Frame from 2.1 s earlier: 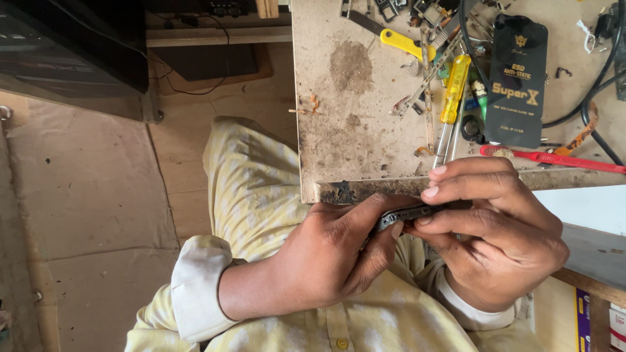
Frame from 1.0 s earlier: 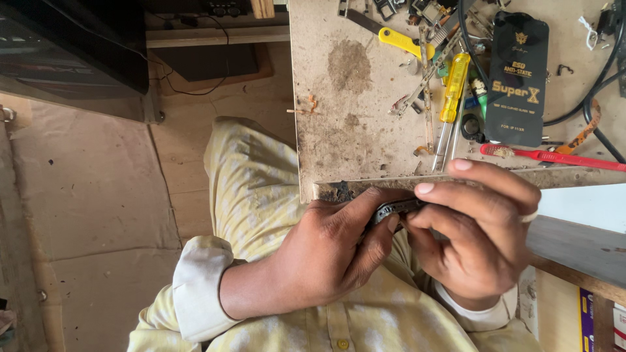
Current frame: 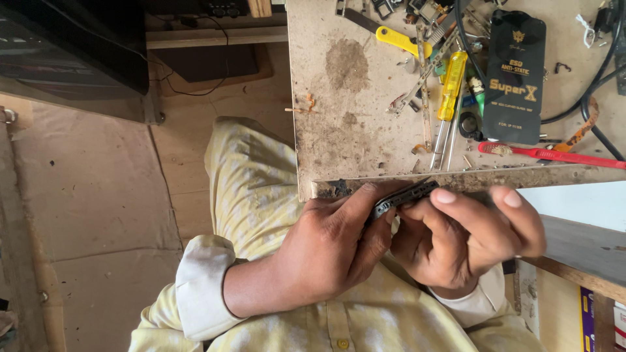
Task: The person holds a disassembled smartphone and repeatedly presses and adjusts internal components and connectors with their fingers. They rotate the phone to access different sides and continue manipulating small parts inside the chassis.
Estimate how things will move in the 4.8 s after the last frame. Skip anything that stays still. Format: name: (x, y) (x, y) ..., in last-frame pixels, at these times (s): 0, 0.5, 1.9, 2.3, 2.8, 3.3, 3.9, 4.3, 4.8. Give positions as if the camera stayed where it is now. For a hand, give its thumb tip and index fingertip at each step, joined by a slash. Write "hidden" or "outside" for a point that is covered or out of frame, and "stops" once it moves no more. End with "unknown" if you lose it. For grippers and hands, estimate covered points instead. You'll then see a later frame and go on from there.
disassembled smartphone: (403, 199) (401, 203) (385, 225) (383, 228) (382, 227) (383, 228) (383, 221) (384, 215) (393, 222)
left hand: (388, 221)/(399, 184) (384, 216)/(394, 190) (380, 203)/(385, 206) (379, 198)/(382, 208) (390, 206)/(382, 208) (391, 200)/(382, 209) (395, 206)/(384, 201) (395, 206)/(380, 204) (392, 212)/(384, 210)
right hand: (411, 202)/(421, 205) (399, 205)/(449, 186) (409, 206)/(405, 190) (407, 203)/(404, 188) (410, 186)/(406, 178) (418, 193)/(418, 168) (417, 181)/(420, 167) (418, 181)/(416, 166) (426, 192)/(435, 168)

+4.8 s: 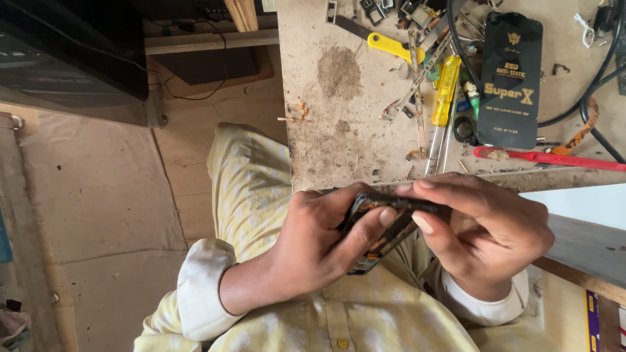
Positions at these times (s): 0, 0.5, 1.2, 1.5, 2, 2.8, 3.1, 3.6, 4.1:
disassembled smartphone: (387, 225) (382, 245) (368, 247) (373, 226) (372, 212) (377, 201) (379, 196) (377, 193) (383, 181)
left hand: (386, 216)/(379, 213) (383, 251)/(382, 237) (388, 219)/(381, 231) (372, 224)/(397, 192) (352, 214)/(378, 189) (351, 220)/(365, 176) (345, 206)/(357, 176) (339, 192)/(357, 163) (329, 148)/(366, 126)
right hand: (420, 194)/(427, 171) (401, 245)/(412, 224) (407, 206)/(414, 170) (423, 182)/(427, 144) (432, 178)/(419, 122) (410, 167)/(414, 112) (449, 151)/(413, 122) (448, 155)/(431, 128) (461, 145)/(456, 113)

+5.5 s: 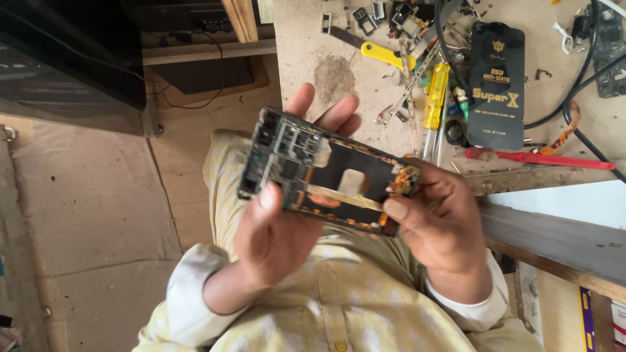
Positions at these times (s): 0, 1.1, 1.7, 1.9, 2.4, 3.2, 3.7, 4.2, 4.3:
disassembled smartphone: (329, 173) (333, 156) (338, 156) (338, 156) (343, 155) (340, 162) (335, 166) stops
black Super X screen protector: (496, 86) (496, 86) outside outside outside outside stops
long thin metal frame strip: (403, 96) (403, 96) (403, 96) (403, 96) (403, 96) (403, 96) (403, 96) (412, 87) (424, 66)
left hand: (271, 188)/(304, 96) (259, 131)/(340, 74) (268, 117)/(356, 76) (269, 116)/(357, 78) (271, 113)/(360, 77) (273, 116)/(359, 81) (271, 119)/(352, 76) (267, 122)/(346, 77) (268, 124)/(349, 77)
right hand: (396, 205)/(384, 180) (467, 119)/(540, 80) outside outside outside (503, 67)/(508, 61) (485, 56)/(486, 44) (448, 38)/(446, 36) (456, 34)/(448, 28)

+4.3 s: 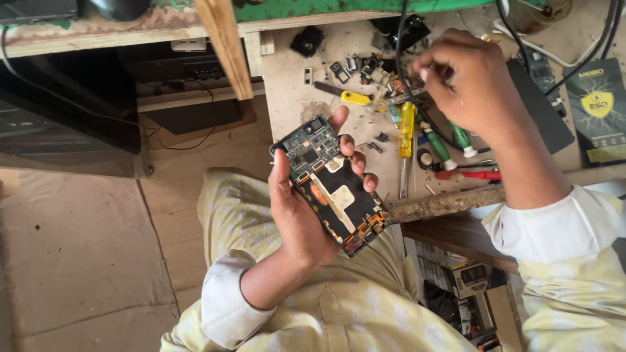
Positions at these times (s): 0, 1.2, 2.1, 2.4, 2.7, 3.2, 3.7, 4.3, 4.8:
disassembled smartphone: (331, 185) (334, 184) (358, 200) (357, 200) (355, 197) (356, 191) (352, 189) (348, 186) (344, 182)
larger black film piece: hidden (439, 87) (429, 147) (426, 140) (417, 131) (408, 154) (373, 145) (387, 139) (405, 151)
long thin metal frame strip: (401, 98) (356, 108) stops
left hand: (276, 150)/(340, 110) (280, 147)/(348, 107) (322, 147)/(398, 145) (325, 153)/(389, 144) (321, 152)/(390, 146) (319, 153)/(384, 138) (327, 165)/(370, 157) (325, 161)/(375, 144) (313, 156)/(365, 123)
right hand: (425, 71)/(418, 66) (448, 77)/(454, 73) (437, 138)/(442, 149) (445, 129)/(446, 134) (430, 145)/(431, 123) (416, 164)/(432, 143) (369, 167)/(393, 151) (403, 157)/(408, 151) (439, 159)/(433, 164)

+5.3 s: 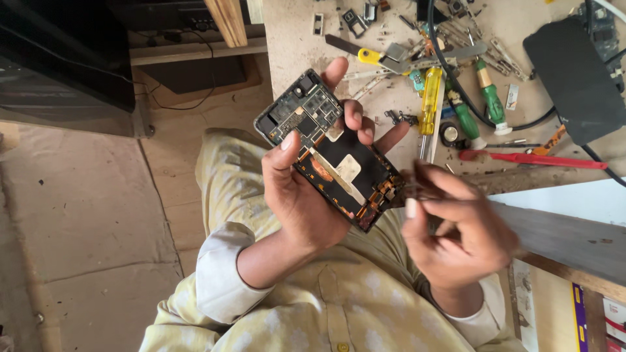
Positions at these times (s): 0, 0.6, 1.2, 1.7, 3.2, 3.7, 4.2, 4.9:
disassembled smartphone: (331, 151) (325, 147) (325, 145) (328, 147) (334, 161) (322, 163) (337, 166) (349, 171)
larger black film piece: (411, 183) (391, 170) (384, 173) (385, 180) (392, 193) (379, 196) (388, 208) (391, 217)
smaller black film piece: (431, 17) (431, 17) (431, 17) (431, 17) (431, 17) (452, 43) (477, 72) (447, 108)
left hand: (290, 141)/(335, 75) (290, 140)/(334, 77) (284, 136)/(336, 78) (285, 142)/(337, 80) (289, 143)/(347, 82) (279, 142)/(340, 83) (297, 132)/(367, 89) (308, 126)/(388, 95)
right hand: (414, 193)/(430, 195) (388, 191)/(407, 170) (388, 192)/(405, 177) (404, 193)/(406, 177) (489, 38)/(494, 31) (448, 31)/(462, 25) (501, 71)/(507, 60) (472, 106)/(483, 80)

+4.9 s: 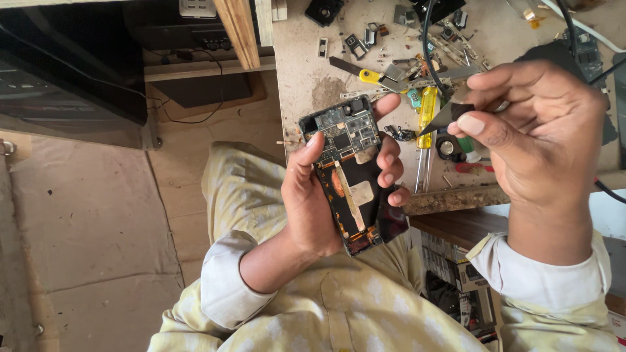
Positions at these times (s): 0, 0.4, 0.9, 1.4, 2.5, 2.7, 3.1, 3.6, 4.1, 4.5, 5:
disassembled smartphone: (353, 175) (362, 181) (364, 183) (352, 177) (342, 172) stops
larger black film piece: (392, 219) (389, 232) (386, 233) (387, 222) (382, 208) (383, 208) (382, 208) (387, 207) (387, 206) (387, 208) (389, 213)
smaller black film piece: (445, 117) (441, 126) (429, 112) (391, 174) (358, 239) (358, 240) (353, 242) (351, 237) (352, 233) (349, 233) (354, 240)
left hand: (316, 132)/(390, 105) (323, 122)/(405, 124) (319, 119)/(403, 133) (292, 118)/(391, 111) (277, 121)/(376, 100) stops
right hand: (469, 116)/(479, 92) (470, 129)/(481, 117) (450, 123)/(456, 107) (418, 172)/(420, 159) (377, 242)/(381, 227) (378, 242)/(381, 229) (367, 245)/(373, 228) (357, 255)/(358, 237) (370, 250)/(358, 244) (356, 249)/(348, 242) (358, 261)/(361, 258)

